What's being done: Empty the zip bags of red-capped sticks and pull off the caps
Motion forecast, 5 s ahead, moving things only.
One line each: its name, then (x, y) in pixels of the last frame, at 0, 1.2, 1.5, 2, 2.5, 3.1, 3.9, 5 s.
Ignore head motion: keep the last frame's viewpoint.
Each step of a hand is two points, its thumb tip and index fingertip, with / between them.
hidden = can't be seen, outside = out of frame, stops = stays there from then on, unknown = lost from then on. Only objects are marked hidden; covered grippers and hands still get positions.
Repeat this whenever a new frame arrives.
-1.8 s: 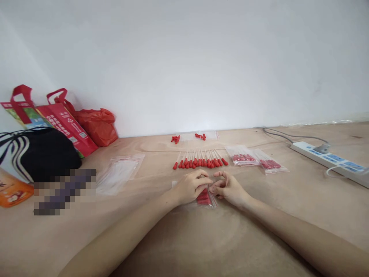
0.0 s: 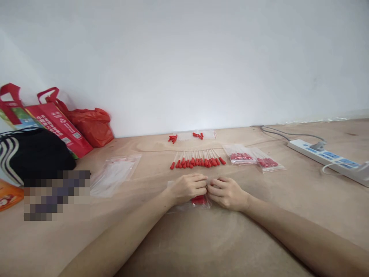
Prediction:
clear zip bag: (190, 197) (191, 189) stops
bunch of red-capped sticks: hidden hidden hidden (202, 190) (210, 181) (228, 163) (217, 159) hidden
left hand: (205, 190)/(202, 194) (193, 198)/(201, 183) (193, 198)/(200, 183) (193, 198)/(200, 182) (192, 198)/(199, 182) (193, 197)/(199, 183) (193, 198)/(200, 185) (194, 197)/(199, 181)
right hand: (209, 194)/(212, 197) (208, 203)/(200, 186) (205, 201)/(200, 188) (207, 197)/(205, 189) (213, 185)/(214, 178) (234, 158)/(235, 155) (222, 162)/(214, 160) (202, 195)/(204, 185)

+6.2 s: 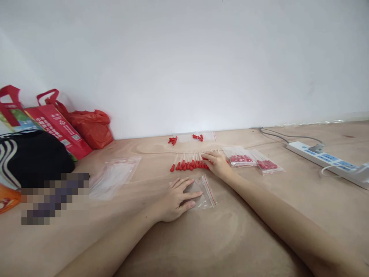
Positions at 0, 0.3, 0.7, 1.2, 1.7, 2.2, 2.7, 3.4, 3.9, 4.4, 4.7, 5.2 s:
clear zip bag: (194, 193) (194, 193) (194, 193) (148, 184) (114, 176) (114, 176) (115, 179) stops
clear zip bag: (239, 155) (239, 155) (239, 155) (241, 154) (245, 152) (212, 185) (203, 200) (198, 196) (197, 195) (196, 194) (195, 196) (194, 198)
left hand: (194, 204)/(202, 195) (194, 203)/(203, 194) (188, 187)/(187, 178) unknown
right hand: (205, 160)/(200, 158) (203, 163)/(199, 159) (222, 162)/(222, 157) (239, 162)/(237, 162) (262, 146)/(261, 149) (226, 169)/(228, 175) (215, 183)/(214, 181) (220, 192)/(215, 190) (218, 190)/(212, 189) (217, 194)/(211, 194) (215, 193)/(213, 194) (217, 193)/(217, 199)

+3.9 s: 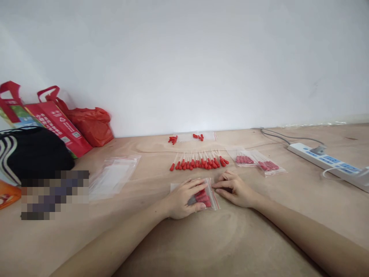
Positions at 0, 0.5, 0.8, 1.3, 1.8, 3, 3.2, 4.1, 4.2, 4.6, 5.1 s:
bunch of red-capped sticks: hidden hidden hidden hidden hidden hidden hidden (203, 193) (204, 193) (214, 186) (231, 177)
left hand: (205, 208)/(208, 184) (205, 208)/(208, 185) (203, 195)/(210, 184) (208, 191)/(207, 193) (209, 194)/(208, 196) (193, 207)/(199, 187) stops
right hand: (218, 191)/(211, 189) (217, 195)/(210, 194) (215, 193)/(212, 195) (216, 193)/(216, 199) (214, 195)/(218, 202) (211, 196)/(206, 191) (209, 203)/(206, 193) (208, 204)/(207, 195) (208, 204)/(207, 195) (220, 189)/(218, 180) (235, 172)/(234, 168)

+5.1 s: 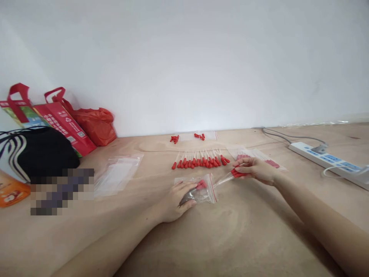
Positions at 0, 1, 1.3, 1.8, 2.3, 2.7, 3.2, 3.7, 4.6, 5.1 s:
bunch of red-capped sticks: (232, 175) (184, 161) (186, 162) hidden hidden hidden hidden hidden hidden hidden
small bunch of red-capped sticks: (198, 187) (198, 187) (198, 187) (198, 187) (198, 187) (198, 187) (199, 189) (202, 191) (215, 147) (198, 158)
left hand: (195, 202)/(200, 186) (180, 177)/(179, 165) (183, 172)/(182, 159) (192, 166)/(192, 157) (189, 169)/(190, 158) (191, 192)/(197, 178) (193, 202)/(199, 180) (194, 203)/(201, 185) (193, 203)/(202, 192) unknown
right hand: (236, 170)/(235, 166) (189, 167)/(183, 163) (195, 161)/(192, 156) (224, 182)/(220, 182) (217, 187)/(211, 185) (212, 188)/(208, 186) (204, 193)/(206, 186) (206, 196)/(210, 191) (222, 149)/(220, 146) (199, 160)/(193, 159)

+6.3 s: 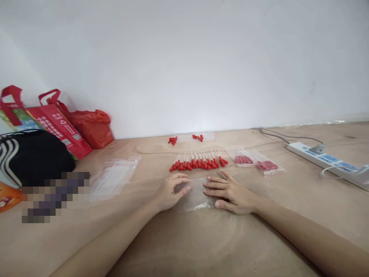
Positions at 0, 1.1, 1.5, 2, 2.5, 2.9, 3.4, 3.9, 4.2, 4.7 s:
clear zip bag: (195, 194) (107, 184) (111, 182) stops
clear zip bag: (241, 158) (247, 151) (205, 191) (197, 207) (195, 205) (196, 206) (195, 205) stops
left hand: (189, 189)/(192, 184) (104, 176)/(87, 175) (158, 177)/(158, 168) (206, 203)/(210, 185) (203, 199)/(210, 186) (206, 195)/(215, 194) (204, 195)/(215, 195) (204, 195)/(209, 199) (203, 194)/(207, 197) (202, 193)/(205, 196)
right hand: (215, 207)/(203, 193) (260, 146)/(257, 146) (216, 173)/(218, 179) (214, 192)/(211, 178) (214, 198)/(209, 180) (215, 201)/(205, 182) (215, 202)/(205, 184) (215, 202)/(207, 184) (216, 202)/(215, 198) (214, 198)/(216, 201)

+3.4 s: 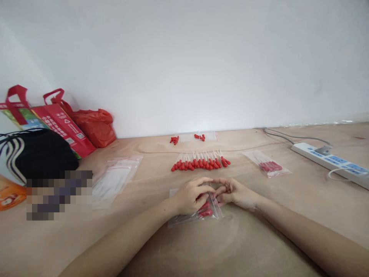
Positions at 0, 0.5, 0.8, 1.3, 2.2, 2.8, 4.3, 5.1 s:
clear zip bag: (197, 206) (196, 206) (195, 206) (194, 206) (193, 206) (192, 206) (197, 196) (196, 199)
left hand: (205, 195)/(216, 195) (206, 195)/(211, 199) (205, 195)/(209, 198) (204, 193)/(207, 196) (209, 195)/(210, 197) (210, 198)/(209, 202) (199, 209)/(202, 186) (200, 209)/(204, 189)
right hand: (217, 203)/(206, 184) (216, 203)/(208, 185) (218, 203)/(217, 199) (216, 198)/(218, 201) (216, 197)/(218, 202) (216, 197)/(218, 204) (212, 203)/(204, 187) (212, 212)/(210, 200)

